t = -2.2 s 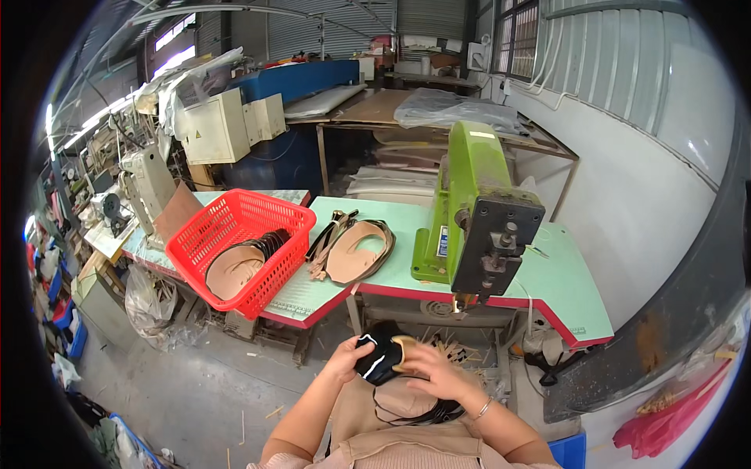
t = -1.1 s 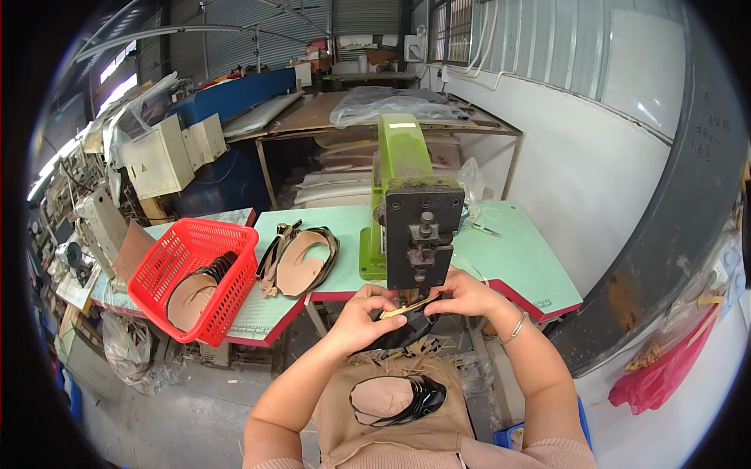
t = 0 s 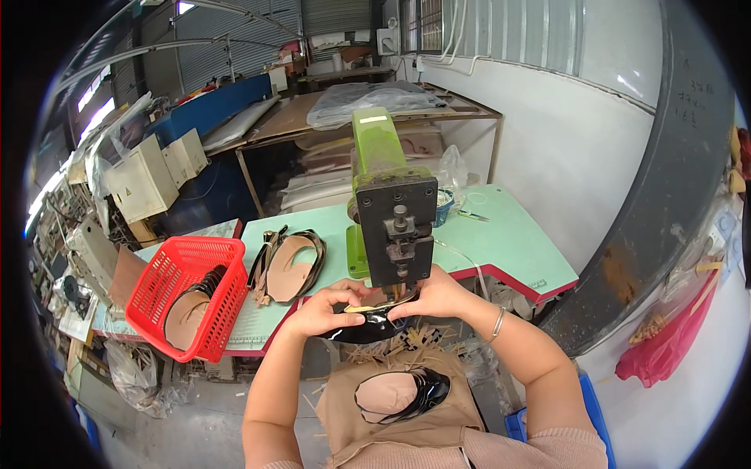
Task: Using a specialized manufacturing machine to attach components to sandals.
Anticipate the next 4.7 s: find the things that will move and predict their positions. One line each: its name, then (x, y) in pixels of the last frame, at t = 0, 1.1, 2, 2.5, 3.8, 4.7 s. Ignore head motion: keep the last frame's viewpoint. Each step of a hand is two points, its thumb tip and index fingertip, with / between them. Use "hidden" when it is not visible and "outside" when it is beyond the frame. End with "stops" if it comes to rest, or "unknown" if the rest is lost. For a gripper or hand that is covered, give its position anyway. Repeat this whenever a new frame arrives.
black patent sandal upper with tan lining: (370, 325) (391, 307) (378, 310) (420, 307) (411, 303) (399, 310)
left hand: (362, 324)/(360, 314) (373, 311)/(366, 304) (351, 308)/(351, 301) (400, 322)/(404, 311) (382, 325)/(386, 310) (385, 309)/(373, 293)
right hand: (393, 320)/(387, 280) (405, 311)/(397, 288) (386, 311)/(377, 275) (417, 307)/(409, 272) (423, 303)/(384, 281) (410, 305)/(392, 278)

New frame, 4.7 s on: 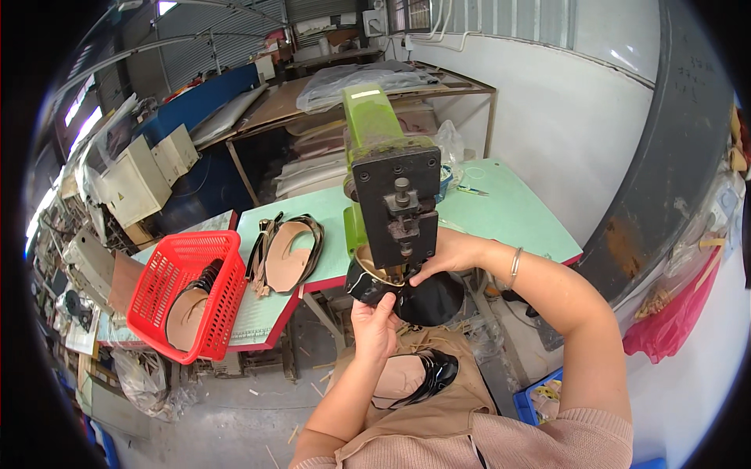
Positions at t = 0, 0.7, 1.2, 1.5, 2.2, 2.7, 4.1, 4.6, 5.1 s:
black patent sandal upper with tan lining: (405, 293) (402, 296) (409, 299) (407, 299) (416, 306) (422, 309) (408, 303) (405, 304) (387, 299)
left hand: (391, 293)/(377, 277) (394, 273)/(386, 265) (398, 276)/(391, 266) (395, 274)/(390, 264) (387, 296)/(380, 287) (403, 288)/(393, 287) (390, 291)/(379, 295) (392, 281)/(386, 287) (381, 271)/(377, 271)
right hand: (416, 287)/(395, 260) (426, 291)/(432, 280) (428, 287)/(441, 281) (427, 287)/(441, 281) (421, 293)/(418, 266) (413, 298)/(399, 252) (407, 276)/(398, 261) (421, 276)/(425, 265) (406, 294)/(404, 283)

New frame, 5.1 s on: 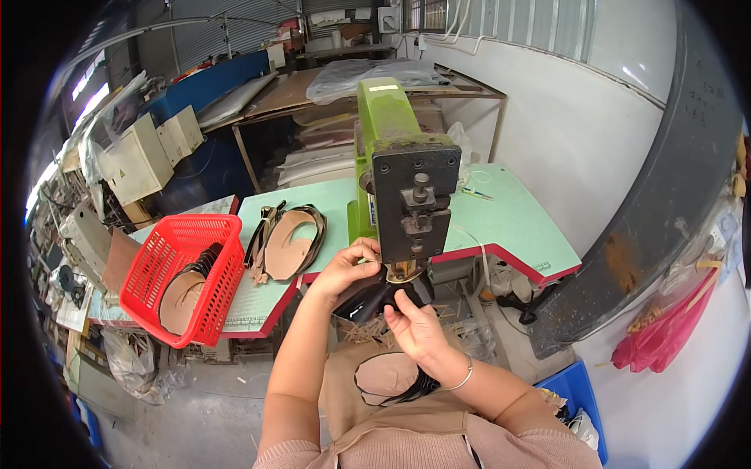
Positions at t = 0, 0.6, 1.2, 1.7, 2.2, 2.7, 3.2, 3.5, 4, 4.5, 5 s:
black patent sandal upper with tan lining: (381, 297) (367, 289) (343, 330) (333, 337) (323, 343) (290, 256) stops
black patent sandal upper with tan lining: (390, 376) (390, 376) (390, 376) (390, 376) (390, 376) (387, 383) (372, 375) (353, 365) (402, 324) (391, 304) (384, 295)
left hand: (378, 268)/(374, 267) (358, 267)/(360, 261) (331, 340)/(339, 334) unknown
right hand: (401, 292)/(400, 282) (369, 295)/(366, 282) (374, 357)/(364, 349) (413, 405)/(419, 394) (407, 401)/(414, 397) (401, 400)/(405, 396) (396, 360)/(396, 345) (404, 368)/(402, 352) (426, 316)/(439, 300) (423, 298)/(424, 286) (399, 301)/(392, 261)

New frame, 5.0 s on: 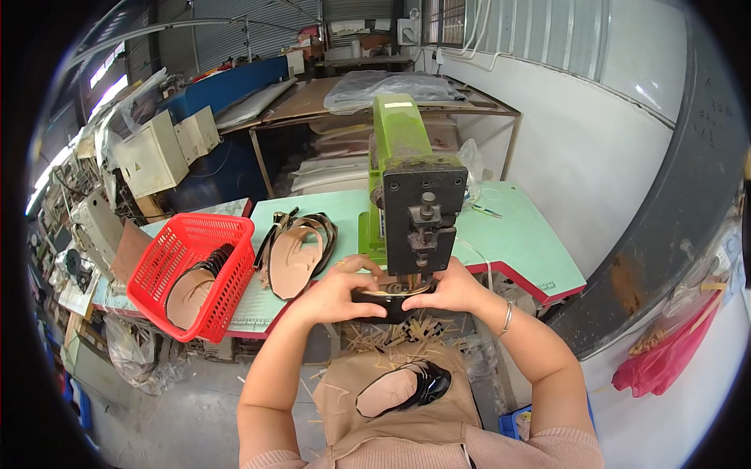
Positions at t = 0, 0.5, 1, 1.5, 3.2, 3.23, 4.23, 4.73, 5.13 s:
black patent sandal upper with tan lining: (392, 301) (389, 303) (401, 300) (411, 305) (448, 298) (448, 296) (418, 298) (412, 304) (404, 304)
left hand: (382, 313)/(374, 297) (371, 303)/(366, 294) (371, 300)/(366, 291) (378, 297)/(374, 297) (413, 308)/(416, 296) (413, 307)/(416, 295) (382, 301)/(381, 287) (403, 298)/(395, 284) (400, 295)/(395, 279)
right hand: (406, 308)/(401, 268) (401, 306)/(392, 268) (404, 304)/(390, 267) (420, 302)/(420, 285) (450, 291)/(439, 272) (448, 288)/(437, 269) (419, 292)/(394, 262) (425, 292)/(414, 267) (429, 292)/(437, 287)

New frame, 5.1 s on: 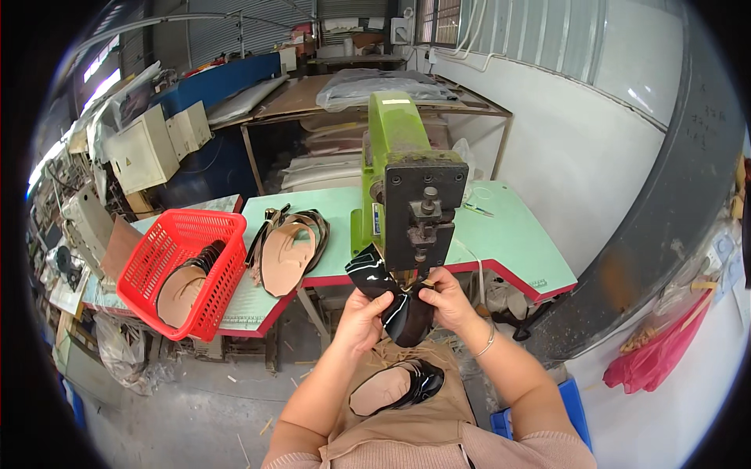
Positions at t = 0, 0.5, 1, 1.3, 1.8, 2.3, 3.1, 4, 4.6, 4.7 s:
black patent sandal upper with tan lining: (397, 303) (383, 308) (390, 313) (382, 312) (399, 316) (406, 321) (406, 311) (393, 306) (365, 298) (363, 298)
left hand: (390, 294)/(385, 278) (381, 285)/(382, 270) (378, 297)/(374, 281) (374, 294)/(369, 278) (370, 311)/(365, 297) (392, 300)/(382, 300) (383, 303)/(374, 300) (378, 279)/(376, 277) (355, 266)/(357, 265) (354, 267)/(355, 266)
right hand: (420, 292)/(428, 286) (408, 301)/(416, 295) (412, 301)/(416, 293) (406, 306)/(412, 300) (402, 303)/(402, 273) (410, 296)/(414, 261) (409, 286)/(401, 271) (404, 296)/(413, 282) (375, 296)/(373, 295) (373, 297)/(371, 295)

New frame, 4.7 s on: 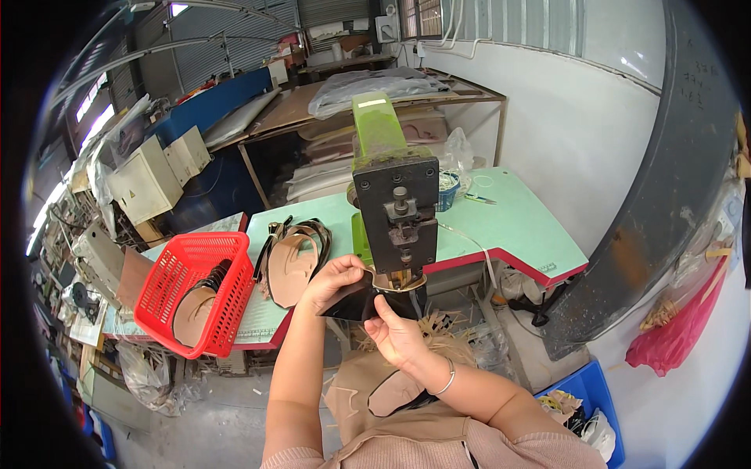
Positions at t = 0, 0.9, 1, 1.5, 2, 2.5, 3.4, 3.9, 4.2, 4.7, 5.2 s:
black patent sandal upper with tan lining: (373, 301) (383, 307) (378, 307) (373, 323) (420, 315) (422, 306) (404, 366) (379, 372) (372, 371) (364, 354) (299, 274)
left hand: (361, 272)/(363, 271) (379, 280)/(380, 277) (371, 280)/(373, 276) (364, 308)/(364, 301) (410, 324)/(399, 314) (414, 309)/(400, 302) (380, 379)/(373, 371) (361, 375)/(352, 375) (365, 376)/(346, 373) (326, 364)/(329, 351) (290, 289)/(276, 287)
right hand: (383, 299)/(381, 298) (433, 298)/(435, 283) (426, 303)/(425, 285) (413, 323)/(423, 296) (441, 315)/(450, 297) (448, 294)/(455, 277) (414, 401)/(422, 397) (402, 423)/(410, 421) (393, 429)/(401, 427) (398, 338)/(396, 337) (412, 412)/(412, 407)

